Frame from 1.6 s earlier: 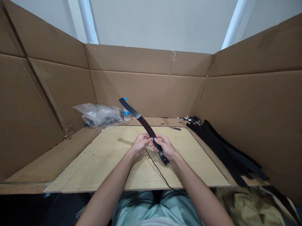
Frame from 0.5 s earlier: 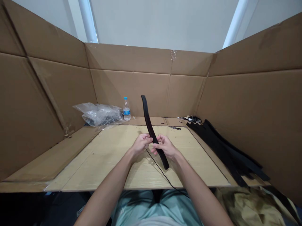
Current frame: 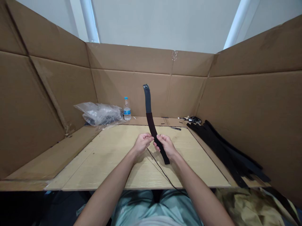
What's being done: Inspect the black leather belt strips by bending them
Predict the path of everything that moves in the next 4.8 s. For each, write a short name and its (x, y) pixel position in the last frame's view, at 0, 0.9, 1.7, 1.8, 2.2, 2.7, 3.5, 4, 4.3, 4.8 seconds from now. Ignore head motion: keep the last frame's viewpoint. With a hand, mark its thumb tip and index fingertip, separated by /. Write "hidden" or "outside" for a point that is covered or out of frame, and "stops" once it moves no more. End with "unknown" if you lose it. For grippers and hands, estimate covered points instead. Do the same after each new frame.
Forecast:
right hand: (156, 135)/(158, 141) (153, 141)/(154, 140) (152, 143)/(158, 140) (154, 138)/(157, 139) (151, 142)/(152, 139) (154, 140)/(155, 138) (156, 137)/(157, 139) (154, 141)/(156, 140) (156, 135)/(156, 141) (154, 139)/(154, 139)

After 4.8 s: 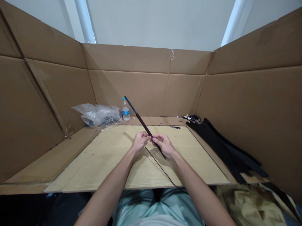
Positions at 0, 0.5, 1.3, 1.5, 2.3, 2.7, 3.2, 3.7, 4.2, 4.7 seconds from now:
curved black strip with dark red wrapping: (145, 127) (150, 127) (152, 129) (146, 126) (149, 126) (149, 126) (150, 129) (151, 127) stops
right hand: (152, 139)/(153, 138) (154, 139)/(157, 140) (155, 135)/(158, 139) (153, 138)/(156, 139) (157, 133)/(158, 139) (155, 136)/(157, 138) (152, 142)/(153, 139) (156, 138)/(158, 137) (151, 143)/(152, 138) (156, 134)/(155, 140)

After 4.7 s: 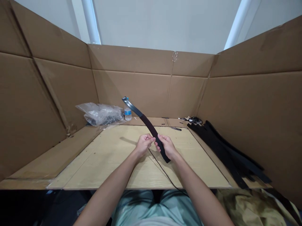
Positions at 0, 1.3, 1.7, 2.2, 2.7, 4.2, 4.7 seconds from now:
right hand: (157, 134)/(157, 141) (156, 138)/(156, 137) (153, 142)/(156, 139) (152, 144)/(154, 137) (156, 138)/(158, 140) (155, 139)/(157, 140) (153, 147)/(159, 142)

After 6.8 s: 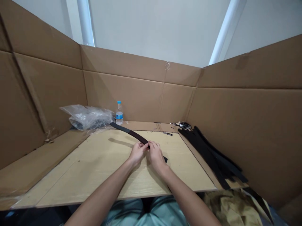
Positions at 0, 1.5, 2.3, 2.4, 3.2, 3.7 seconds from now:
curved black strip with dark red wrapping: (139, 137) (139, 140) (139, 143) (139, 142) (141, 145) (141, 141)
thin dark cord: hidden (155, 172) (161, 153) (160, 153) (161, 157) (172, 156)
plain black strip: hidden (162, 177) (180, 156) (179, 156) stops
small metal thread snips: (168, 134) (168, 134) (168, 134) (168, 134) (164, 136) (155, 137)
left hand: (151, 144)/(149, 144) (138, 139)/(139, 136) (140, 149)/(139, 148) (141, 150)/(140, 148) (143, 153)/(141, 151) (143, 149)/(143, 146)
right hand: (151, 151)/(146, 144) (162, 173)/(159, 181) (178, 146)/(181, 147) (179, 146)/(181, 147) (167, 138)/(166, 136) (153, 141)/(152, 140)

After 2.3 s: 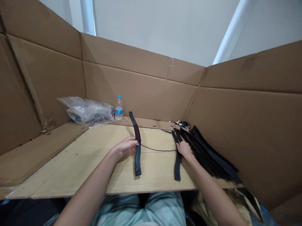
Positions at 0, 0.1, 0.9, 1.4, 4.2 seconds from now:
thin dark cord: (159, 150) (159, 149) (159, 154) (170, 153) (165, 147)
small metal thread snips: (167, 132) (167, 132) (163, 133) (155, 133) (212, 127)
left hand: (139, 145)/(138, 144) (139, 146)/(139, 144) (141, 148)/(140, 146) (142, 144)/(142, 142) (143, 144)/(145, 140)
right hand: (177, 144)/(179, 145) (177, 144)/(179, 145) (166, 135)/(165, 133) (152, 137)/(151, 136) (193, 124)/(178, 135)

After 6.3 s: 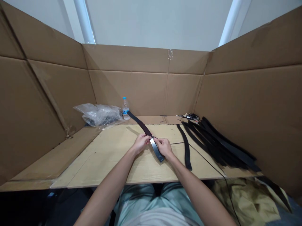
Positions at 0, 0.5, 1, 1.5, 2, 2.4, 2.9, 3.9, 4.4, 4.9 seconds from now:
small metal thread snips: (155, 139) (155, 139) (155, 139) (155, 139) (156, 140) (156, 139) (156, 139) (161, 141) (159, 136) (164, 134)
right hand: (154, 138)/(158, 147) (154, 139)/(154, 147) (154, 138)/(152, 145) (153, 138)/(153, 145) (154, 138)/(155, 146) (154, 138)/(157, 146) (153, 139)/(156, 146) (160, 141)/(159, 141) (156, 137)/(158, 141) (154, 138)/(162, 139)

